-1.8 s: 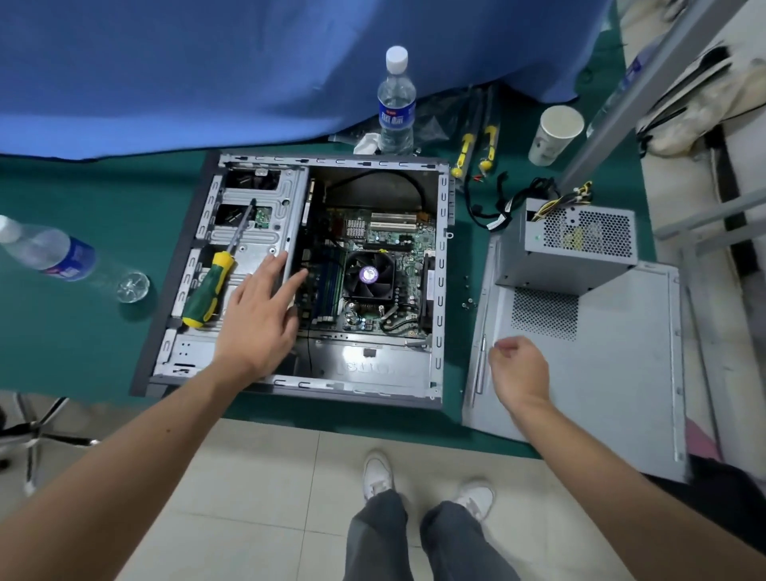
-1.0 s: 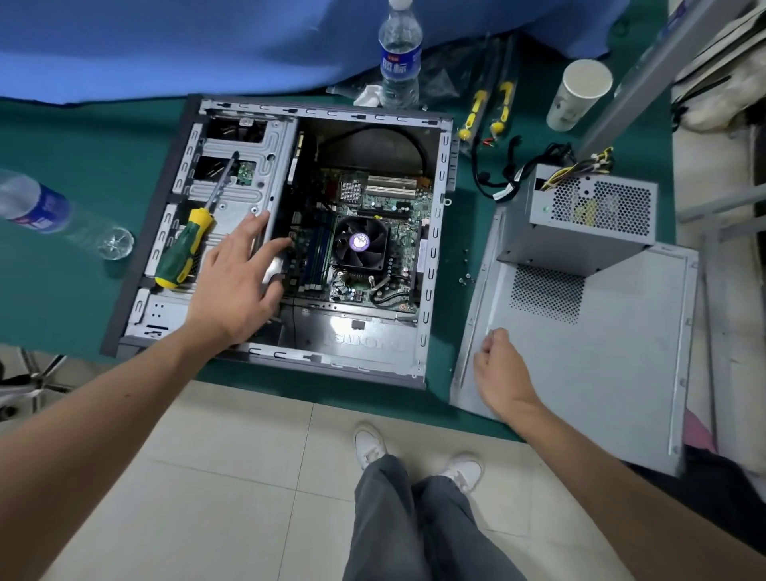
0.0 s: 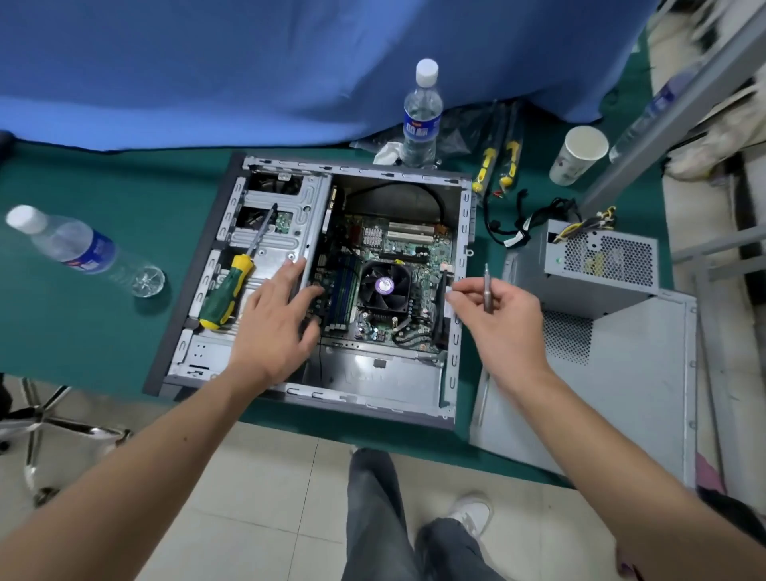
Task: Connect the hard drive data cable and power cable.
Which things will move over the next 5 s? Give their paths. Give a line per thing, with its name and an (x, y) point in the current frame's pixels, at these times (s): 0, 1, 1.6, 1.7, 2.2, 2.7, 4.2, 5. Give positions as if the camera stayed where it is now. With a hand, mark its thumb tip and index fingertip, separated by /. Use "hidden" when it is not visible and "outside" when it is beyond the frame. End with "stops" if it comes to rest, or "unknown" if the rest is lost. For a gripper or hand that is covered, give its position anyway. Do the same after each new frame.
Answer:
thin silver screwdriver shaft: (487, 290) (345, 294) (287, 261) (269, 258) (265, 258) (301, 257) (335, 314) (325, 317)
left hand: (315, 319)/(317, 291) (320, 316)/(326, 306) (287, 272)/(284, 258) (283, 265)/(277, 249) (276, 265)/(265, 252) (278, 262)/(282, 251) (210, 283)/(191, 260) (250, 293)/(173, 272)
right hand: (448, 293)/(452, 287) (319, 311)/(323, 323) (303, 277)/(269, 231) (294, 269)/(260, 230) (277, 260)/(257, 250) (283, 259)/(268, 248) (327, 317)/(320, 303) (330, 316)/(327, 315)

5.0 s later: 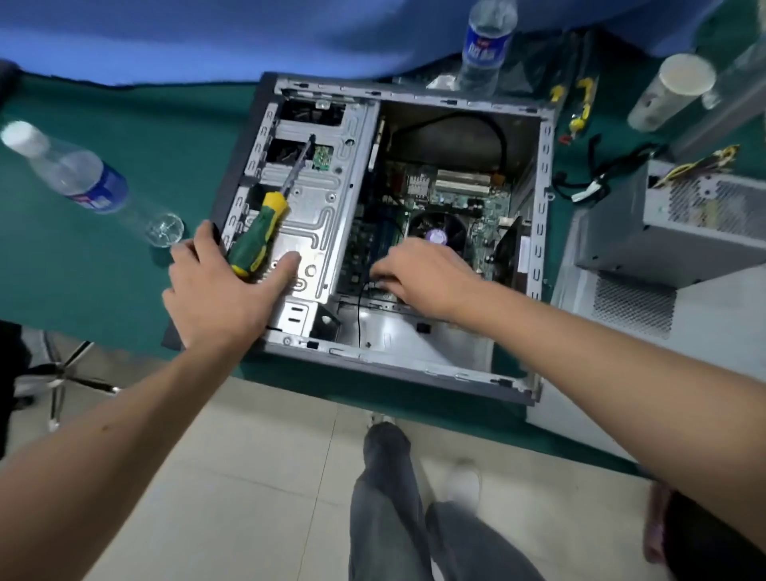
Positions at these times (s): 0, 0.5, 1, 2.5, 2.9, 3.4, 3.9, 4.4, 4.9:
left hand: (293, 252)/(205, 224) (287, 255)/(240, 219) stops
right hand: (380, 283)/(375, 282) (373, 275)/(374, 276) (346, 275)/(338, 273) (355, 275)/(345, 275) (346, 276)/(334, 273) (350, 269)/(336, 264) (346, 279)/(339, 279) (350, 269)/(338, 265) (349, 282)/(338, 279)

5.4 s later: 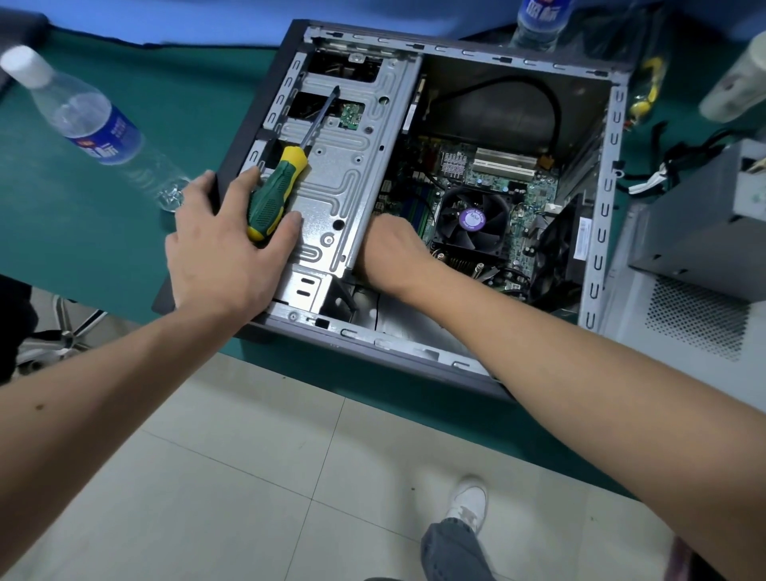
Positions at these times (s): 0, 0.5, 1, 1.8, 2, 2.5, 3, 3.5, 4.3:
thin silver screwdriver shaft: hidden hidden hidden hidden hidden hidden (540, 201) (624, 319) hidden
left hand: (293, 210)/(251, 167) (287, 210)/(254, 172) (289, 212)/(254, 175) (288, 212)/(255, 180) (290, 214)/(258, 182) (287, 224)/(256, 191) (289, 220)/(259, 189) (288, 213)/(252, 171) (409, 202)/(409, 155)
right hand: (370, 241)/(354, 236) (372, 239)/(357, 234) (377, 237)/(379, 239) (383, 248)/(382, 261) (384, 250)/(377, 262) (406, 237)/(403, 239) (572, 224)/(562, 213) (610, 340)/(611, 330) (606, 136)/(620, 113)

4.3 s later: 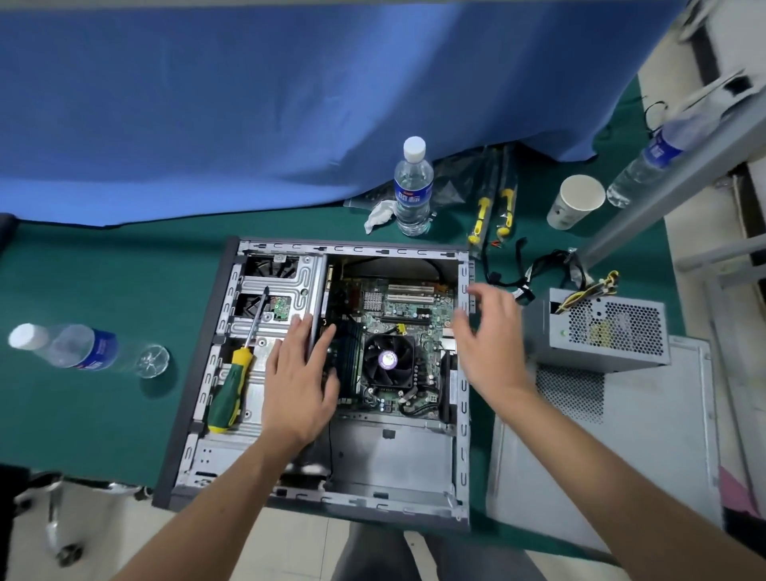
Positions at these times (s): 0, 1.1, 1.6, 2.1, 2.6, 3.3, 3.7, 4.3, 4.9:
left hand: (331, 368)/(327, 326) (330, 274)/(329, 234) (331, 274)/(330, 233) (331, 275)/(331, 235) (332, 275)/(331, 235) (337, 274)/(332, 236) stops
right hand: (452, 308)/(461, 286) (447, 315)/(447, 285) (436, 298)/(426, 284) (424, 338)/(422, 330) (431, 309)/(432, 308) (430, 308)/(423, 305) stops

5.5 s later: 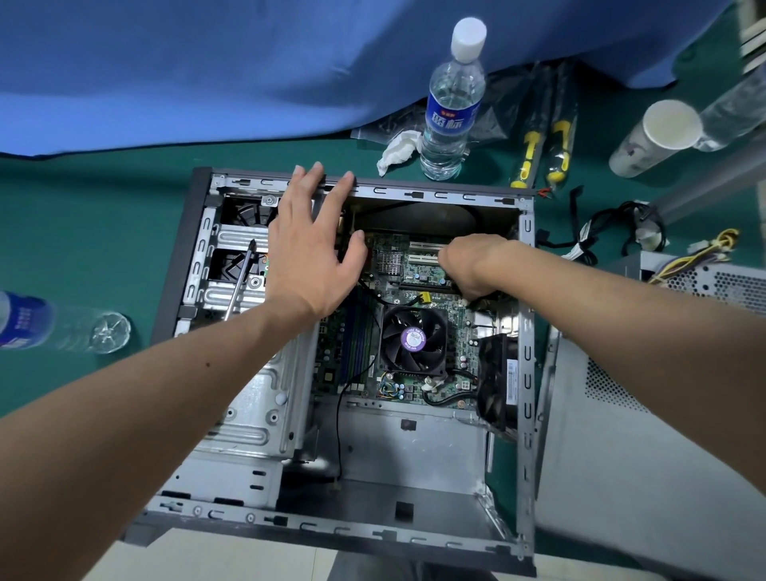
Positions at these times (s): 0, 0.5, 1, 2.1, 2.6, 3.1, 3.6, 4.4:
right hand: (470, 280)/(458, 275) (467, 276)/(457, 273) (468, 277)/(456, 274) (463, 280)/(453, 284) (463, 279)/(456, 281) (463, 284)/(453, 287) (462, 286)/(452, 291) (469, 260)/(463, 269)

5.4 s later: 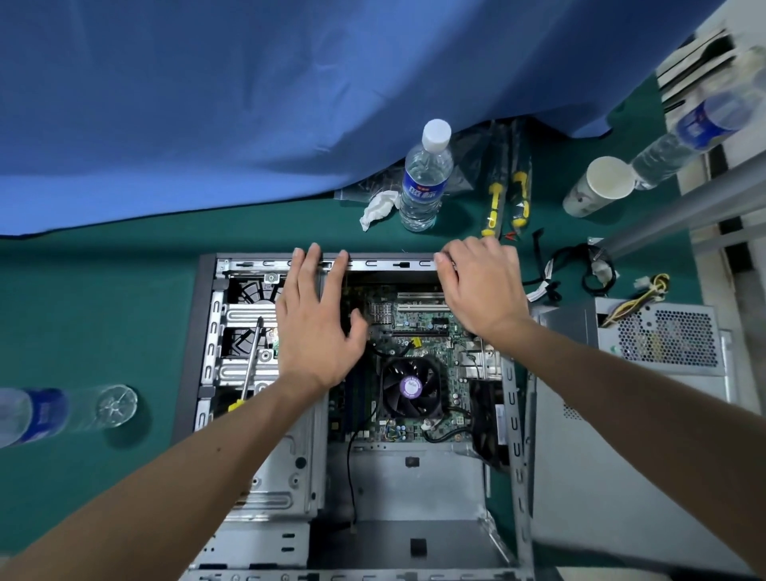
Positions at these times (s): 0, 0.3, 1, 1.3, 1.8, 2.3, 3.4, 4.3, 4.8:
black cable with yellow connector: (396, 352) (396, 352) (394, 317) (375, 296) hidden hidden hidden hidden hidden
left hand: (354, 313)/(337, 260) (361, 338)/(370, 297) (383, 331)/(364, 311) (390, 322)/(353, 288) (405, 319)/(374, 279) (350, 250)/(341, 237) (367, 238)/(356, 267) stops
right hand: (442, 256)/(450, 266) (447, 252)/(451, 266) (446, 254)/(451, 264) (446, 254)/(452, 264) (446, 253)/(451, 263) (445, 253)/(448, 261) (452, 293)/(458, 300) (449, 308)/(449, 301) (452, 298)/(452, 294)

